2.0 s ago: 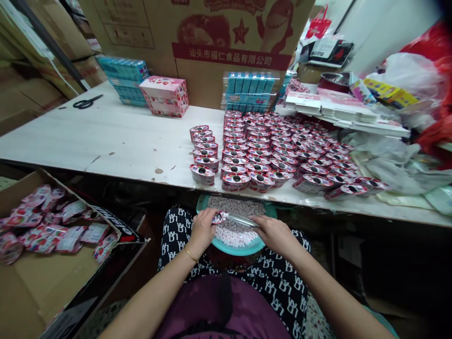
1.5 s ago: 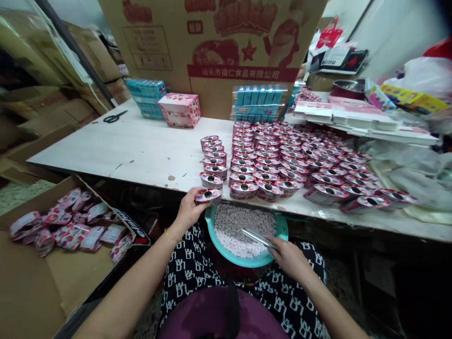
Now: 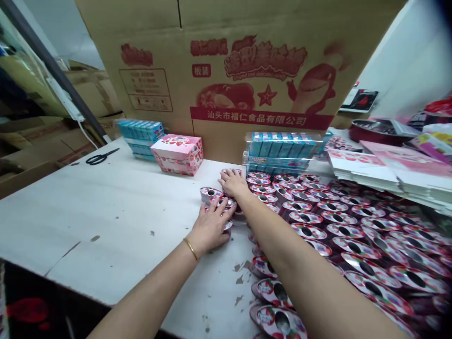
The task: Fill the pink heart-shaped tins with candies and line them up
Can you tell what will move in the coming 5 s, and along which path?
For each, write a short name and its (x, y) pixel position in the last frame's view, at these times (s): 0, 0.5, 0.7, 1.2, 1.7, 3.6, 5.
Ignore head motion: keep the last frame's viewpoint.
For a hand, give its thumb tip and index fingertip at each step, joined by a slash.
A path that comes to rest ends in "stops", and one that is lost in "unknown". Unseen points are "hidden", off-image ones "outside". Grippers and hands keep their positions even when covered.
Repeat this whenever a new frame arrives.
pink strawberry-print tin: (225, 226) (221, 222) (221, 222) (217, 223) (226, 218) (234, 231) (234, 231)
pink strawberry-print tin: (224, 235) (223, 209) (223, 208) (221, 208) (232, 205) hidden hidden
pink strawberry-print tin: (234, 207) (238, 191) (238, 190) (241, 192) (241, 192) hidden hidden
pink strawberry-print tin: (231, 197) (235, 182) (237, 182) (237, 182) (237, 182) hidden hidden
pink strawberry-print tin: (230, 189) (234, 176) (235, 175) (235, 175) (235, 175) hidden hidden
left hand: (228, 234)/(237, 207) (213, 187)/(209, 181) (216, 189)/(216, 184) (194, 192)/(196, 192) (210, 196)/(211, 186) unknown
right hand: (219, 180)/(221, 173) (238, 182)/(239, 171) (244, 198)/(238, 191) (215, 226)/(208, 221) (227, 222)/(221, 218) outside outside

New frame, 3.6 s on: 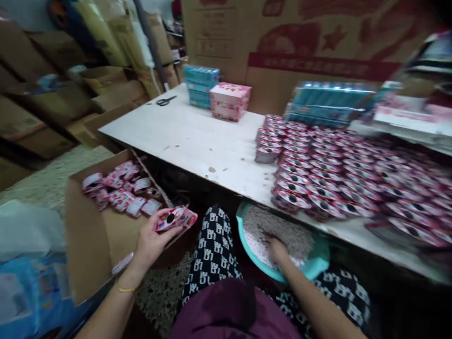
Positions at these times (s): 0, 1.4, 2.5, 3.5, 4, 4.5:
metal scoop: (268, 236) (277, 241) (297, 242) (287, 256) (272, 249) (270, 238)
pink strawberry-print tin: (175, 219) (250, 222) (261, 231) (267, 165) stops
left hand: (182, 225)/(174, 211) (252, 228)/(253, 217) (261, 236)/(264, 226) (229, 167)/(223, 155) (163, 208)/(156, 194) (172, 208)/(168, 198)
right hand: (272, 243)/(267, 237) (286, 249)/(280, 240) (318, 256)/(310, 251) (304, 266)/(294, 261) (280, 254)/(274, 249) (265, 240)/(262, 233)

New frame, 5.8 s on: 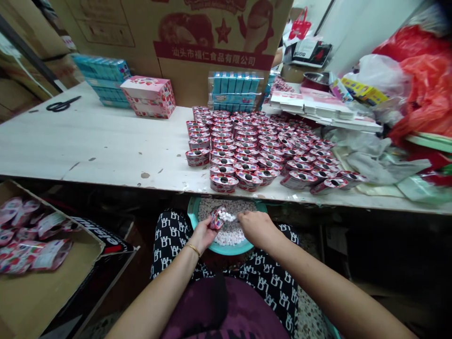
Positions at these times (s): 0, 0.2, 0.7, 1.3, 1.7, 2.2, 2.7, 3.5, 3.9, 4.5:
metal scoop: (230, 217) (229, 213) (223, 216) (228, 214) (223, 214) (230, 210) (236, 211) (232, 219) (236, 218) (224, 204)
pink strawberry-print tin: (216, 219) (214, 217) (196, 215) (207, 218) (207, 219) (211, 216) (204, 216) (206, 219) (201, 216) (200, 212)
left hand: (212, 216)/(213, 214) (210, 215)/(210, 212) (189, 216)/(192, 212) (204, 218)/(204, 214) (204, 218)/(205, 214) (208, 220)/(208, 215) (200, 216)/(200, 213) (201, 220)/(202, 217) (196, 218)/(198, 215) (195, 215)/(199, 208)
right hand: (243, 223)/(241, 223) (246, 219)/(241, 219) (224, 220)/(220, 214) (240, 221)/(237, 218) (240, 218)/(236, 217) (246, 215)/(238, 207) (248, 219)/(242, 213) (245, 225)/(237, 217) (249, 225)/(244, 216) (234, 217)/(228, 206)

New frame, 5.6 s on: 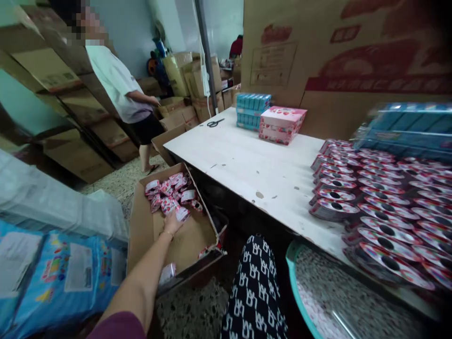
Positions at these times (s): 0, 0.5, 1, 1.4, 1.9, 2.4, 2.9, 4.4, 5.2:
metal scoop: hidden hidden (338, 304) (382, 320) (393, 328) (357, 318) (363, 301) outside outside
pink strawberry-print tin: (181, 214) (186, 211) (231, 227) (308, 274) (329, 289) (304, 267) (302, 267) (317, 280) (326, 218)
left hand: (184, 221)/(178, 210) (189, 214)/(186, 210) (228, 230)/(234, 223) (308, 268)/(314, 268) (329, 281)/(338, 283) (302, 262)/(311, 262) (299, 261)/(308, 259) (315, 277)/(326, 285) (317, 204)/(317, 205)

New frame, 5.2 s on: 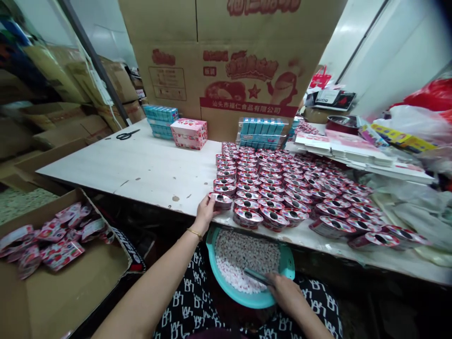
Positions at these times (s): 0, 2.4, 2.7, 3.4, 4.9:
metal scoop: (257, 275) (252, 265) (252, 261) (251, 251) (241, 251)
pink strawberry-print tin: hidden (161, 258) (203, 257) (231, 250) (225, 250)
left hand: (209, 194)/(212, 194) (155, 259)/(161, 249) (199, 255)/(201, 249) (229, 247)/(232, 242) (220, 246)/(226, 242)
right hand: (272, 285)/(264, 277) (265, 273)/(257, 268) unknown

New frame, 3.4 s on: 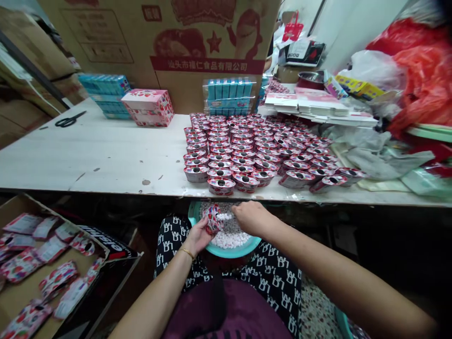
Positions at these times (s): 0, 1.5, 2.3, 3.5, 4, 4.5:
metal scoop: (226, 216) (217, 218) (232, 229) hidden (224, 227) (225, 221)
pink strawberry-print tin: (211, 219) (205, 221) (197, 211) (195, 183) stops
pink strawberry-print tin: (72, 297) (72, 297) (72, 297) (60, 313) (133, 269) (198, 229)
left hand: (209, 217)/(212, 212) (201, 219)/(206, 213) (191, 209)/(198, 209) (79, 287)/(71, 275) unknown
right hand: (239, 216)/(235, 215) (231, 219)/(229, 222) (243, 233)/(239, 231) unknown

